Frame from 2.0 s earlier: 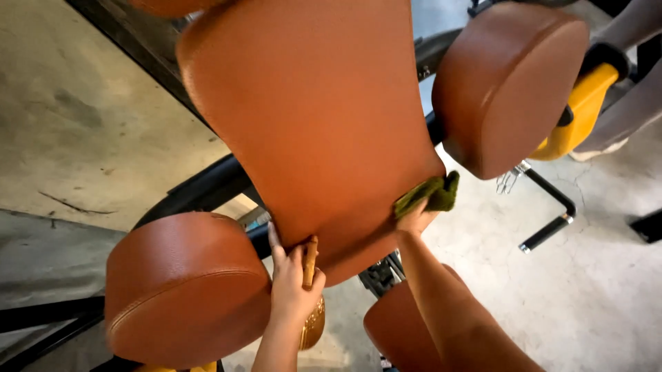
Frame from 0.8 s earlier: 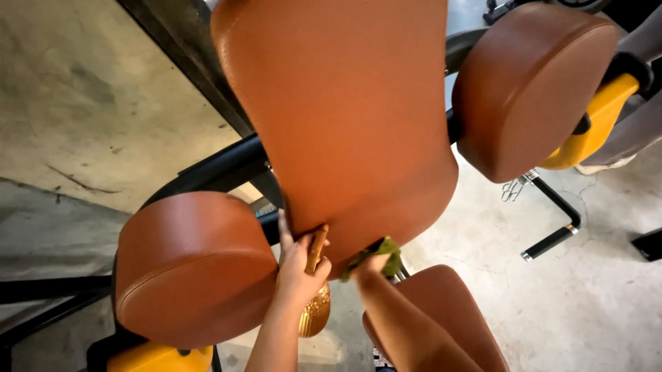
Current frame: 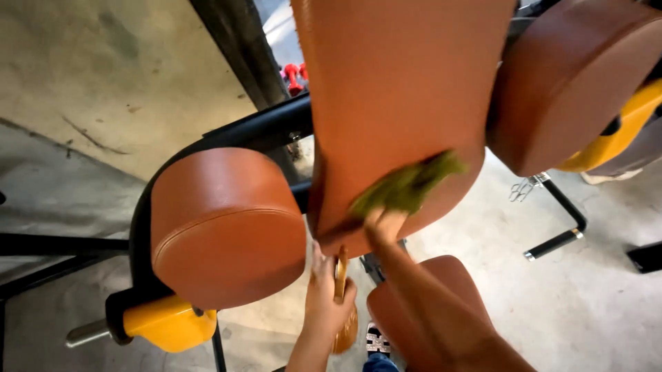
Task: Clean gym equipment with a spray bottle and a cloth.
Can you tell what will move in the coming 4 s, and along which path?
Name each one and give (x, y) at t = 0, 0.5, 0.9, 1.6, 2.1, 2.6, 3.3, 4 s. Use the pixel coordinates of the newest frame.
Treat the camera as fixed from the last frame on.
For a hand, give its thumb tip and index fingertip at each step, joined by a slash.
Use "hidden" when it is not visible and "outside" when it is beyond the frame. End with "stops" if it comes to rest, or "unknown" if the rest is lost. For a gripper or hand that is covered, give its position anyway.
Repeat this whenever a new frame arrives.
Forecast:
olive green cloth: (405, 188) (346, 153) (370, 202) (464, 286) (450, 330) (447, 340) (439, 331) (403, 264)
amber spray bottle: (343, 310) (328, 309) (349, 295) (347, 327) (362, 354) (384, 363) (369, 339) (351, 352)
left hand: (349, 282)/(337, 268) (331, 279)/(327, 263) (354, 282)/(348, 259) (357, 307)/(352, 284) (370, 352)/(367, 324) (391, 353)/(385, 327) (373, 318)/(373, 302) (354, 320)/(340, 289)
right hand: (380, 205)/(399, 187) (362, 171)/(336, 156) (378, 228)/(346, 215) (469, 283)/(469, 264) (419, 363)/(427, 321) (418, 367)/(430, 327) (427, 368)/(421, 330) (386, 284)/(401, 241)

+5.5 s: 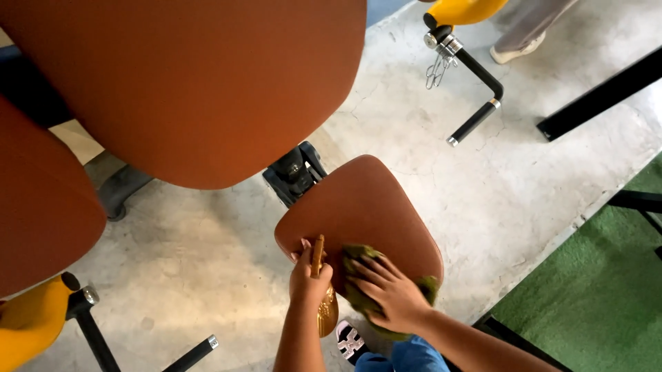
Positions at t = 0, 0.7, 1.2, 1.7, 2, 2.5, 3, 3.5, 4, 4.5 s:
olive green cloth: (378, 289) (288, 249) (303, 197) (201, 269) (167, 234) (186, 268) (141, 238) (166, 241) (151, 219) (217, 149)
amber spray bottle: (324, 292) (292, 315) (234, 312) (144, 329) (108, 327) (100, 318) (82, 323) (87, 319) (90, 315) (121, 299)
left hand: (322, 265)/(304, 237) (295, 295)/(291, 277) (254, 286)/(230, 256) (148, 319)/(129, 302) (109, 313)/(78, 301) (102, 310)/(86, 294) (84, 315)/(65, 296) (93, 311)/(70, 295) (98, 308)/(75, 290) (125, 287)/(98, 278)
right hand: (367, 307)/(352, 271) (260, 243)/(264, 231) (286, 195)/(294, 178) (194, 296)/(171, 268) (140, 237)/(143, 209) (193, 315)/(157, 268) (145, 273)/(120, 248) (166, 264)/(132, 223) (137, 232)/(129, 217) (195, 141)/(223, 134)

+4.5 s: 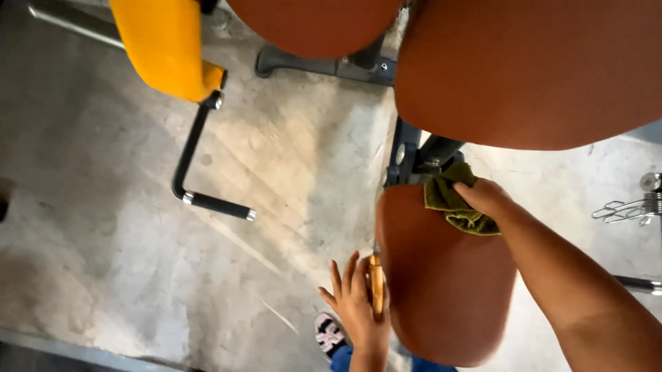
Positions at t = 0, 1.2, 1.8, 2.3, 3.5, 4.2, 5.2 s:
olive green cloth: (458, 202) (440, 339) (388, 301) (390, 320) (430, 241) (384, 225) (378, 230)
amber spray bottle: (376, 291) (361, 304) (309, 349) (330, 340) (330, 329) (285, 291) (173, 290)
left hand: (383, 283)/(369, 259) (365, 291)/(340, 279) (317, 335)/(288, 330) (338, 328)/(314, 315) (338, 320)/(316, 305) (291, 291)/(273, 268) (184, 288)/(162, 270)
right hand: (455, 186)/(468, 192) outside/(418, 321) (379, 293)/(358, 285) (384, 355)/(374, 327) (417, 255)/(437, 216) (360, 241)/(377, 209) (366, 233)/(383, 210)

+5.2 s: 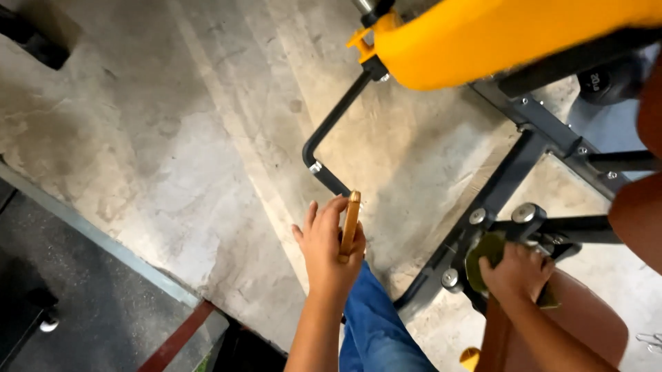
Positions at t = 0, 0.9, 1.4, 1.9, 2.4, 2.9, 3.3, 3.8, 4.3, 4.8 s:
olive green cloth: (499, 265) (369, 119) (335, 169) (344, 172) (380, 192) (362, 158) (352, 158) (381, 177) (337, 132) (326, 177)
amber spray bottle: (350, 229) (317, 225) (315, 232) stops
left hand: (358, 232)/(350, 204) (323, 232)/(314, 199) (322, 231)/(311, 204) (317, 233)/(305, 205) (321, 233)/(310, 205) (325, 240)/(313, 210) (324, 241)/(311, 211) (322, 241)/(310, 210) (319, 236)/(306, 209) (323, 243)/(307, 211)
right hand: (485, 261)/(512, 249) (373, 106)/(383, 106) (321, 178)/(356, 158) (355, 187)/(353, 161) (387, 213)/(395, 185) (361, 170)/(379, 132) (346, 176)/(365, 148) (378, 196)/(384, 189) (347, 161)/(334, 127) (342, 178)/(335, 176)

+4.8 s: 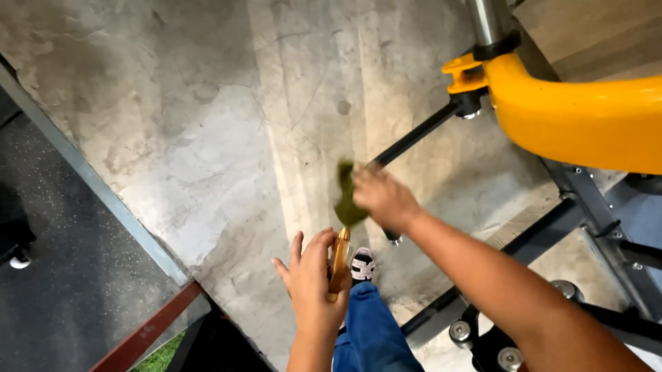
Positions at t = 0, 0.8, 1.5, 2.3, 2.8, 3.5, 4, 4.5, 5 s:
olive green cloth: (352, 194) (380, 164) (379, 232) hidden hidden hidden hidden hidden hidden
amber spray bottle: (338, 267) (339, 276) outside hidden hidden hidden hidden hidden hidden
left hand: (343, 274)/(334, 236) (350, 276)/(321, 235) outside/(134, 352) unknown
right hand: (369, 199)/(362, 195) (384, 194)/(388, 179) (529, 159)/(382, 194) unknown

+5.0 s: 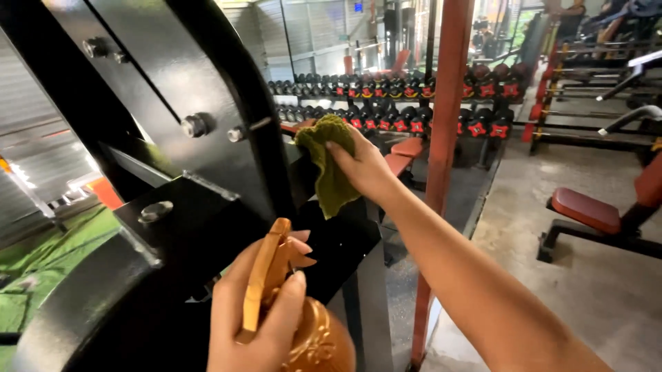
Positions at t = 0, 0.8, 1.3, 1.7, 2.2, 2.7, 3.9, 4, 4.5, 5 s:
olive green cloth: (329, 163) (330, 289) (359, 310) (369, 278) (416, 201) (390, 110) (296, 40) (281, 47) (347, 62) (237, 14)
amber spray bottle: (300, 320) (286, 364) (293, 347) (319, 315) (304, 319) (259, 218) (194, 198) (198, 192) (196, 177) (180, 196)
left hand: (297, 276)/(290, 230) (269, 302)/(272, 254) (282, 279)/(293, 231) (322, 258)/(327, 217) (320, 248)/(321, 224) (238, 108)/(262, 110) (157, 89)/(182, 63) (161, 84)/(193, 69) (175, 69)/(201, 53) (165, 97)/(188, 82)
right hand: (330, 144)/(332, 125) (343, 299)/(337, 268) (349, 298)/(343, 269) (363, 275)/(355, 249) (436, 185)/(427, 176) (377, 140)/(343, 86) (252, 52)/outside (240, 54)/outside (319, 93)/outside (229, 22)/outside

